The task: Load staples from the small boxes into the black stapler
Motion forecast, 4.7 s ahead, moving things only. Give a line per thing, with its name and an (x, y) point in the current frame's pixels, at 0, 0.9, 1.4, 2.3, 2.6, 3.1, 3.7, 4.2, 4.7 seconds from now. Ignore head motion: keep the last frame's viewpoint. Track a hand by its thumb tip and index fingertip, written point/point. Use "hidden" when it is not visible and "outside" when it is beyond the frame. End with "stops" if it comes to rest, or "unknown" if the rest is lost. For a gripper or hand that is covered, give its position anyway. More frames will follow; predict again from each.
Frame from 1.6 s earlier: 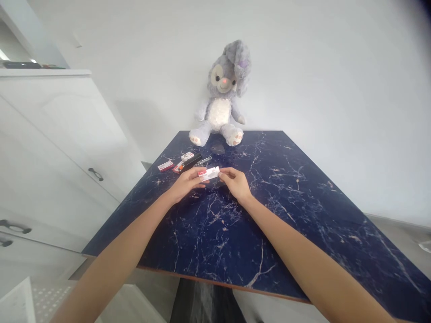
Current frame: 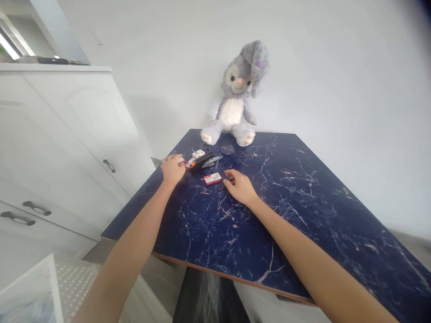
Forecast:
black stapler with orange button: (204, 161) (204, 161) (206, 163) (203, 162) (203, 162) (202, 163) (209, 163) (222, 192) (222, 195)
red and white staple box: (213, 179) (209, 175) (217, 171) hidden hidden (246, 203) stops
red and white staple box: (179, 161) (182, 149) (216, 216) stops
small white box with dark print: (198, 153) (198, 153) (198, 153) (198, 153) (198, 153) (198, 153) (223, 155) (245, 184) (243, 181)
small pale pink staple box: (191, 163) (191, 163) hidden hidden hidden hidden hidden (219, 184) (229, 183)
left hand: (182, 164)/(184, 158) (182, 158)/(182, 154) (204, 172)/(202, 167) (197, 170)/(194, 159) (197, 170)/(194, 157) (200, 156)/(204, 160) (224, 154)/(224, 149) (239, 174)/(242, 168) (210, 200)/(217, 185)
right hand: (226, 181)/(224, 173) (215, 177)/(214, 171) (224, 175)/(221, 170) (214, 164)/(213, 152) (213, 168)/(212, 152) (229, 156)/(229, 151) (246, 166)/(241, 165) (252, 170)/(245, 168) (248, 185)/(245, 180)

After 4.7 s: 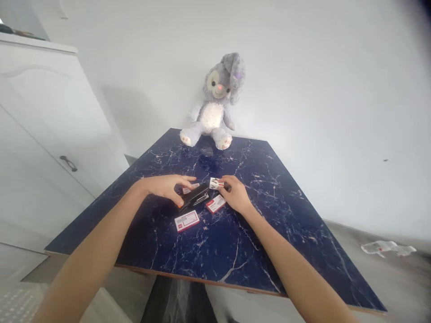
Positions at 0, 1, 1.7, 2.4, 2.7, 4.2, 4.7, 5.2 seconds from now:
black stapler with orange button: (195, 197) (207, 191) (208, 190) (222, 191) stops
red and white staple box: (215, 204) (215, 204) (215, 204) (219, 189) (214, 189) (205, 183) (210, 178) (220, 192)
left hand: (182, 203)/(191, 188) (191, 189)/(196, 186) (190, 189)/(195, 187) (198, 177)/(203, 176) (204, 182)/(211, 181) (197, 177)/(200, 177) (197, 175)/(202, 172) (213, 202)/(219, 184)
right hand: (221, 187)/(218, 183) (218, 196)/(219, 194) (226, 195)/(225, 195) (224, 197)/(222, 187) (219, 195)/(219, 183) (223, 189)/(223, 190) (230, 178)/(233, 180) (229, 179)/(230, 180)

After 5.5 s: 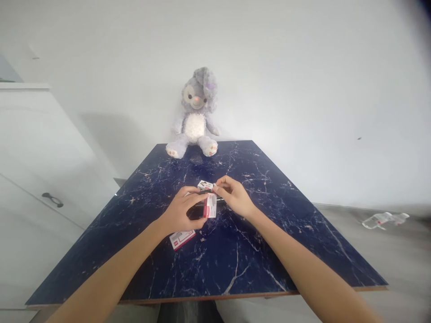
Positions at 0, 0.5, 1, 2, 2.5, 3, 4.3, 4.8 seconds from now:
black stapler with orange button: (198, 207) (204, 198) (199, 199) (202, 199) (199, 198) (200, 198) (205, 198) (212, 202)
red and white staple box: (211, 206) (214, 221) (214, 221) (214, 221) (214, 221) (214, 221) (214, 221) (215, 224)
left hand: (203, 215)/(210, 194) (194, 199)/(200, 199) (185, 187)/(189, 190) (190, 191)/(193, 194) (193, 205)/(196, 186) (194, 206)/(195, 188) (204, 204)/(204, 185) (196, 200)/(197, 192)
right hand: (215, 188)/(217, 189) (228, 179)/(226, 182) (219, 197)/(217, 194) (221, 200)/(218, 198) (229, 194)/(223, 185) (222, 199)/(214, 191) (214, 188)/(217, 189) (211, 219)/(220, 214)

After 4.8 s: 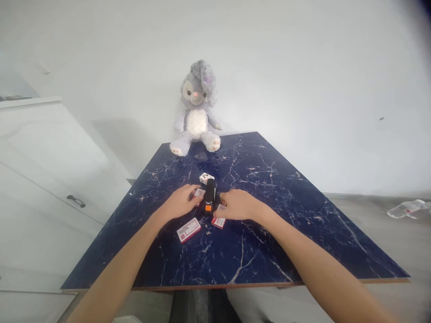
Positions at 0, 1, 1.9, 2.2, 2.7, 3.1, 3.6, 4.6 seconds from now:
red and white staple box: (219, 218) (204, 204) (207, 212) (208, 215) stops
red and white staple box: (189, 230) (189, 230) (200, 208) (205, 206) stops
small white box with dark print: (206, 179) (206, 179) (206, 179) (206, 179) (203, 178) (201, 181) (203, 187) (206, 189)
left hand: (199, 196)/(201, 187) (200, 198)/(204, 203) (181, 185)/(188, 182) (201, 201)/(197, 199) (211, 219)/(204, 205) (206, 203)/(206, 191) (196, 191)/(202, 187) (205, 220)/(207, 185)
right hand: (214, 212)/(224, 208) (207, 214)/(201, 201) (195, 216)/(199, 210) (214, 186)/(213, 188) (210, 176)/(203, 170) (208, 177)/(202, 175) (225, 173)/(219, 175) (225, 191)/(220, 189)

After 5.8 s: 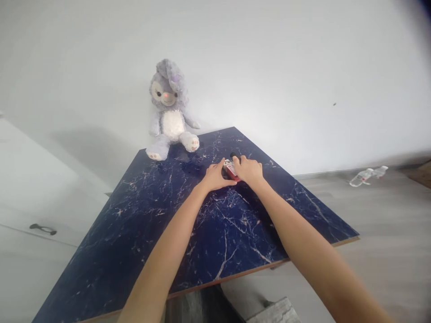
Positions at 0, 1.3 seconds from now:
black stapler with orange button: (235, 161) (245, 166)
red and white staple box: (231, 171) (239, 168)
left hand: (236, 184)/(224, 159) (194, 189)/(191, 184)
right hand: (235, 159)/(239, 161) (198, 207)/(194, 188)

